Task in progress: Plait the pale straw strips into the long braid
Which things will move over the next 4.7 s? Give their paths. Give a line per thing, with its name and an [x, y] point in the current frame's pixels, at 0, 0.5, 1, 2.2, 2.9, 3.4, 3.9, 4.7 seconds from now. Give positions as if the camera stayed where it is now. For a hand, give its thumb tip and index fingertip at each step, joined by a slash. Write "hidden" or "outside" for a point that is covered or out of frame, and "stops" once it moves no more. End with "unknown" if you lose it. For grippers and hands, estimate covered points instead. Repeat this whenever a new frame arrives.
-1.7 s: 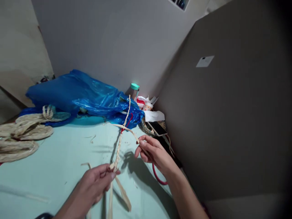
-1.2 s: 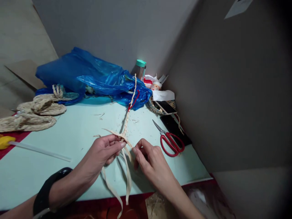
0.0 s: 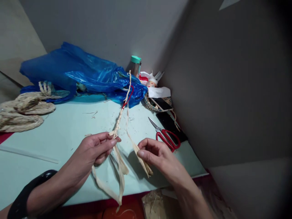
pale straw strip: [136, 150] [119, 142] [122, 145] [118, 143] [119, 145] [211, 106] [185, 137] [154, 174]
left hand: [120, 139]/[118, 144] [122, 145]/[118, 149] [123, 148]/[120, 151] [123, 149]/[121, 150] [122, 149]/[124, 147] [122, 150]/[119, 151] [123, 147]/[119, 150] [122, 143]/[126, 144]
right hand: [137, 152]/[138, 155] [121, 150]/[124, 154] [128, 148]/[127, 154] [122, 148]/[123, 151] [122, 146]/[125, 147] [221, 122]/[222, 125] [134, 131]/[132, 123] [141, 140]/[138, 147]

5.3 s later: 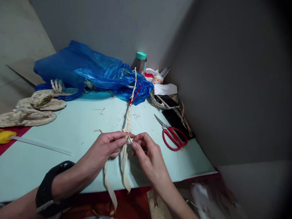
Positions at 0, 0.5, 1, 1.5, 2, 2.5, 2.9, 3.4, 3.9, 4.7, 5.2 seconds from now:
long pale straw braid: [129, 119] [129, 121] [127, 120] [128, 123] [128, 125] [121, 122] [120, 122] [121, 126] [122, 124] [124, 125] [123, 126]
pale straw strip: [131, 141] [130, 145] [139, 164] [133, 145] hidden hidden hidden hidden hidden hidden hidden
left hand: [130, 138]/[134, 139] [132, 138]/[133, 142] [129, 137]/[132, 140] [131, 139]/[131, 148] [133, 142]/[134, 147] [125, 137]/[128, 141] [121, 141]/[125, 143] [114, 147]/[115, 146] [119, 163]/[128, 161] [127, 147]/[125, 153] [124, 146]/[125, 150]
right hand: [134, 142]/[134, 146] [136, 152]/[129, 144] [134, 145]/[131, 154] [138, 149]/[137, 158] [137, 158]/[131, 157] [127, 143]/[128, 143] [117, 141]/[115, 141] [119, 145]/[119, 153] [120, 145]/[114, 150] [124, 150]/[123, 150] [125, 168]/[116, 167]

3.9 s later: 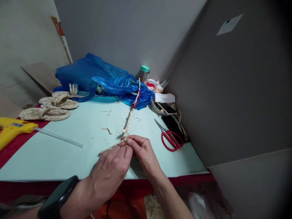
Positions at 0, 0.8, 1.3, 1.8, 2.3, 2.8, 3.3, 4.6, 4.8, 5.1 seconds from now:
left hand: [124, 155]/[131, 156] [132, 142]/[130, 147] [130, 141]/[130, 145] [128, 141]/[127, 139] [120, 153]/[123, 160] [126, 143]/[124, 146] [133, 143]/[133, 147] [121, 143]/[121, 146] [120, 151]/[118, 158] [125, 168]/[124, 180]
right hand: [127, 139]/[121, 144] [129, 145]/[128, 146] [130, 160]/[122, 159] [127, 140]/[123, 145] [128, 143]/[124, 155] [131, 143]/[125, 149] [133, 147]/[128, 143] [127, 143]/[126, 157] [127, 143]/[121, 154] [129, 145]/[121, 149]

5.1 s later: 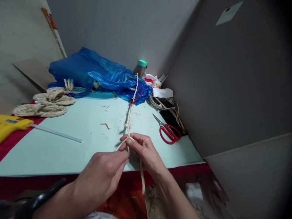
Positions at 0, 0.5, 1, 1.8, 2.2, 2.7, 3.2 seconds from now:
left hand: [124, 160]/[123, 172] [134, 138]/[134, 136] [130, 139]/[123, 143] [131, 142]/[126, 146] [129, 142]/[128, 143] [122, 145]/[118, 155] [126, 141]/[123, 146]
right hand: [128, 138]/[120, 142] [129, 141]/[123, 144] [131, 144]/[129, 145] [127, 160]/[123, 155] [130, 140]/[126, 142] [128, 140]/[122, 151] [130, 142]/[120, 146]

